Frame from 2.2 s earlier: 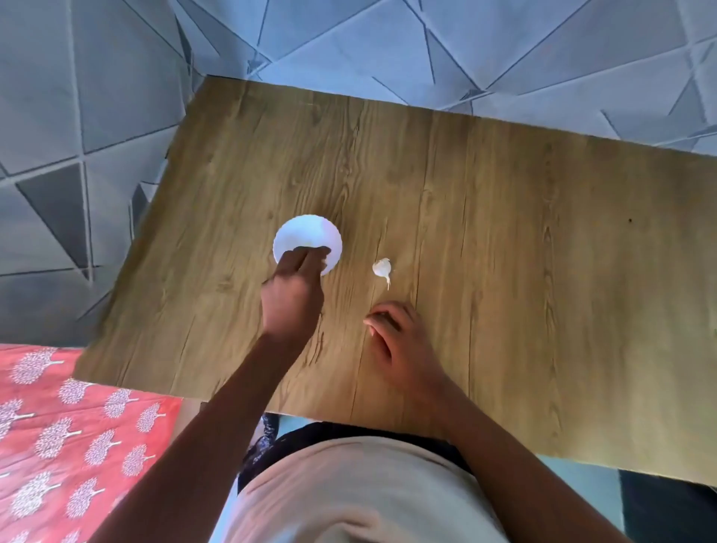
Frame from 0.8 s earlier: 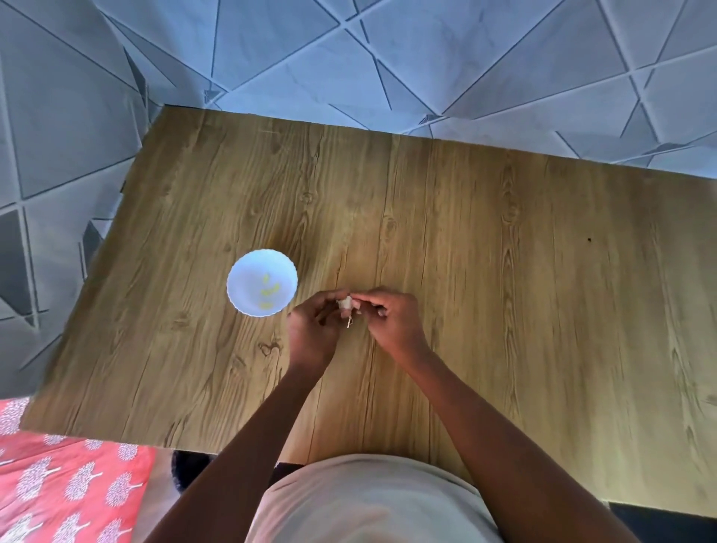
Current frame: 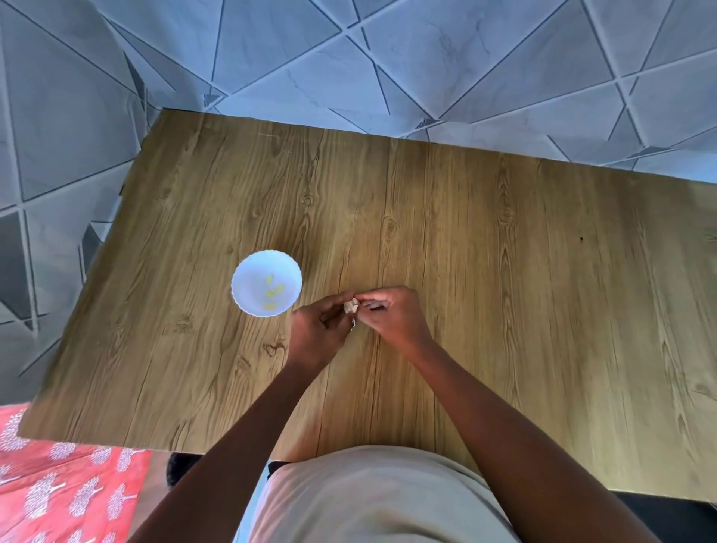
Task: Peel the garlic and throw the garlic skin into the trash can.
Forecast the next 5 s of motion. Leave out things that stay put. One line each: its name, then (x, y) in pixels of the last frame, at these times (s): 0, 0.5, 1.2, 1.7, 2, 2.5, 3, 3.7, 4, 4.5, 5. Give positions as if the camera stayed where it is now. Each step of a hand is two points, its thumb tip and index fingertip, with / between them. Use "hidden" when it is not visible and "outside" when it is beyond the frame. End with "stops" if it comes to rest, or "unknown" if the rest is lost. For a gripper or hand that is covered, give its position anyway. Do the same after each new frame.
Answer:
small garlic clove: hidden (360, 324) (362, 326) (365, 331) (363, 347) (357, 362) (358, 366) (354, 360) (351, 366) (346, 365) (338, 362)
left hand: (350, 309)/(347, 292) (351, 314)/(353, 293) (342, 313)/(345, 297) (340, 332)/(329, 300) (339, 356)/(330, 326) (331, 370)/(331, 357) (330, 369)/(332, 356) (334, 372)/(336, 353) (341, 370)/(346, 360) (342, 363)/(345, 358) (331, 371)/(344, 370)
right hand: (353, 308)/(357, 292) (353, 304)/(353, 304) (364, 321)/(364, 312) (367, 328)/(362, 329) (364, 347)/(358, 342) (358, 362)/(351, 360) (354, 362)/(360, 355) (353, 359)/(354, 356) (349, 368)/(353, 362) (352, 360)/(347, 366) (362, 375)/(352, 361)

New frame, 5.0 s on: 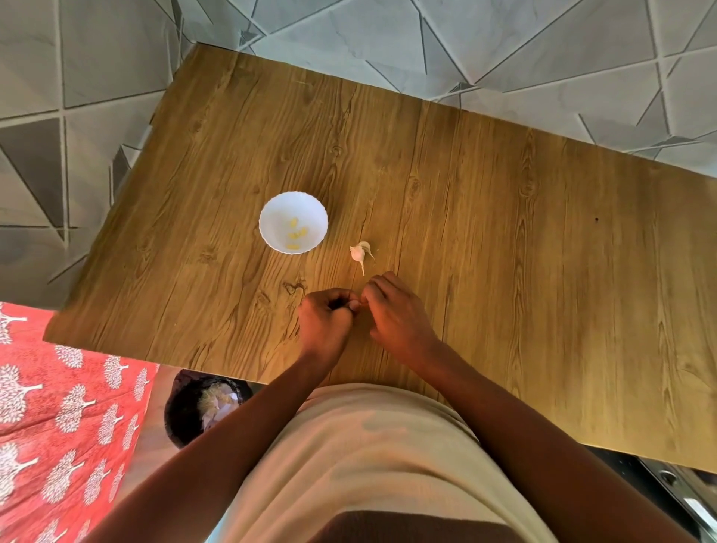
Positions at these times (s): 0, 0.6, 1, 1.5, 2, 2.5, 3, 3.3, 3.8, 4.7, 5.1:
small garlic clove: (356, 303) (359, 313) (359, 312) (358, 311) (360, 312) (358, 319) (361, 310) stops
left hand: (349, 311)/(362, 310) (346, 314)/(359, 313) (349, 321)/(357, 328) (354, 314)/(358, 308) (359, 313)/(362, 310) (346, 319)/(357, 312) (351, 310)/(361, 305) (352, 309)/(360, 304) (336, 321)/(360, 312) (363, 316)/(363, 306) (354, 316)/(357, 309)
right hand: (377, 319)/(370, 303) (372, 319)/(362, 319) (367, 340)/(370, 317) (376, 322)/(364, 316) (369, 313)/(363, 302) (361, 330)/(362, 324) (369, 310)/(362, 302) (370, 310)/(363, 307) (367, 317)/(363, 316) (364, 313)/(365, 311) (371, 314)/(370, 305)

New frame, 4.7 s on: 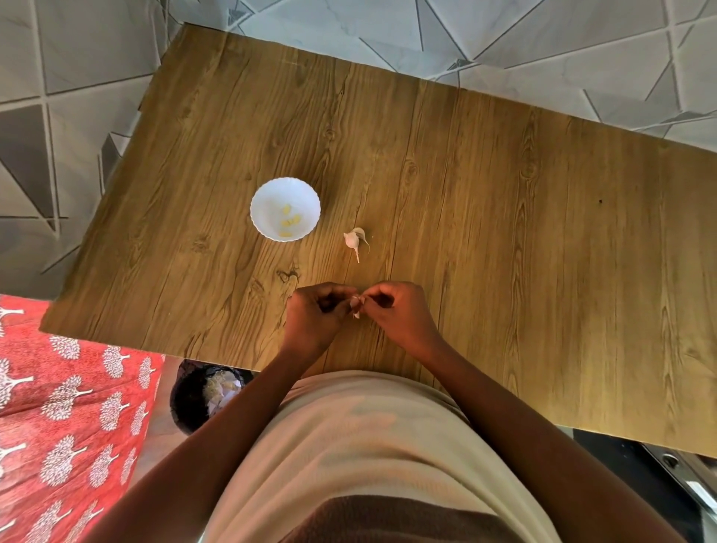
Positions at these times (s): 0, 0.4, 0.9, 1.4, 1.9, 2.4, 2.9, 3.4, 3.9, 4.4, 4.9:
right hand: (358, 300)/(359, 299) (365, 301)/(364, 292) (361, 296)/(369, 287) (359, 303)/(368, 293) (364, 307)/(372, 296) (359, 306)/(371, 296) (361, 302)/(363, 293) (361, 296)/(368, 290) (359, 305)/(370, 296) (366, 307)/(375, 296) (367, 301)/(375, 291)

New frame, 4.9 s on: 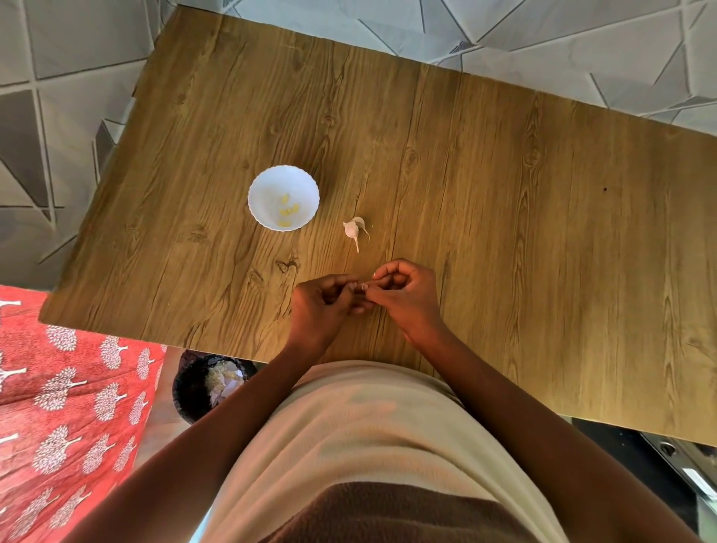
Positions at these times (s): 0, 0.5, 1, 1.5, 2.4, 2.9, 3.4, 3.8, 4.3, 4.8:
small garlic clove: (361, 287) (345, 285) (347, 284) (348, 287) (362, 288) (364, 281) stops
right hand: (367, 291)/(374, 281) (369, 296)/(367, 288) (364, 289)/(361, 283) (364, 292)/(361, 284) (367, 284)/(363, 282) (372, 278)/(364, 280) (373, 283)/(366, 282) (372, 280)/(366, 282) (372, 281)/(366, 282) (373, 276)/(365, 278)

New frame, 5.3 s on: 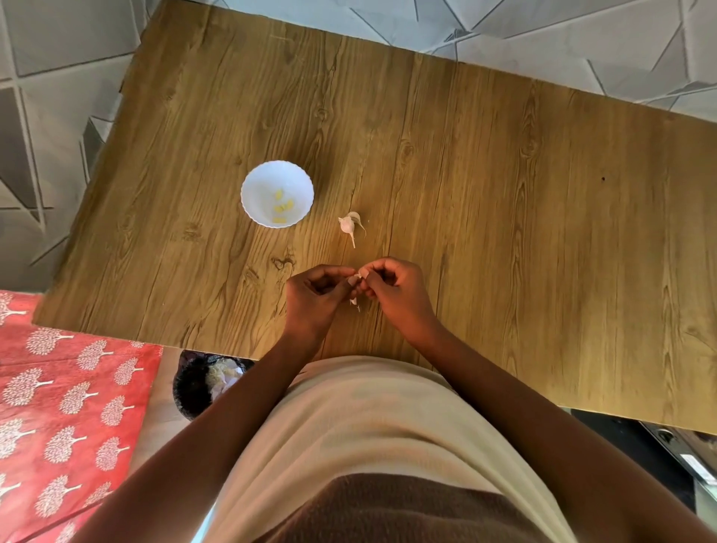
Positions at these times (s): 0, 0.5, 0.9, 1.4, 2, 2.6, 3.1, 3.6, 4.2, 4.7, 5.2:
small garlic clove: (358, 277) (352, 286) (309, 273) stops
garlic skin scraps: (354, 301) (354, 301) (353, 299) (341, 306) (325, 315) (309, 299) (276, 320) (274, 323) (270, 327) stops
left hand: (355, 281)/(351, 274) (351, 289)/(347, 279) (296, 283)/(306, 270) (308, 312)/(313, 297) (305, 280)/(336, 282) (299, 250)/(345, 247) (267, 272)/(308, 267) (266, 275)/(311, 275) (270, 277)/(317, 284) stops
right hand: (367, 271)/(361, 273) (371, 277)/(367, 277) (357, 294)/(354, 291) (353, 316)/(349, 289) (335, 308)/(325, 299) (345, 279)/(346, 270) (352, 316)/(352, 297) (362, 315)/(366, 304) (343, 327)/(356, 309) (346, 320)/(348, 323) (359, 321)/(355, 320)

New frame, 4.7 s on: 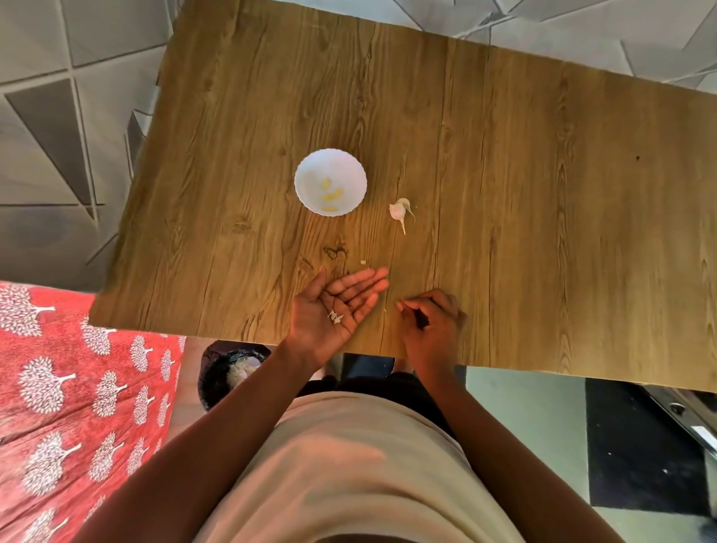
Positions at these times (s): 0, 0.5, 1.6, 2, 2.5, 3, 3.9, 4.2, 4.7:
garlic skin scraps: (335, 318) (336, 315) (335, 316) (317, 344) (215, 410) hidden hidden hidden hidden
left hand: (330, 267)/(379, 277) (329, 266)/(380, 277) (325, 267)/(377, 275) (289, 302)/(337, 285) (184, 392)/(202, 369) (211, 389)/(226, 371) (208, 394)/(223, 382) (198, 398)/(199, 394) (236, 410)/(239, 400)
right hand: (402, 307)/(404, 310) (416, 306)/(412, 306) (391, 310)/(391, 311) (370, 311)/(364, 313) (220, 394)/(211, 401) (228, 384)/(221, 383) (227, 381)/(230, 375) (216, 387)/(210, 386) (254, 385)/(246, 382)

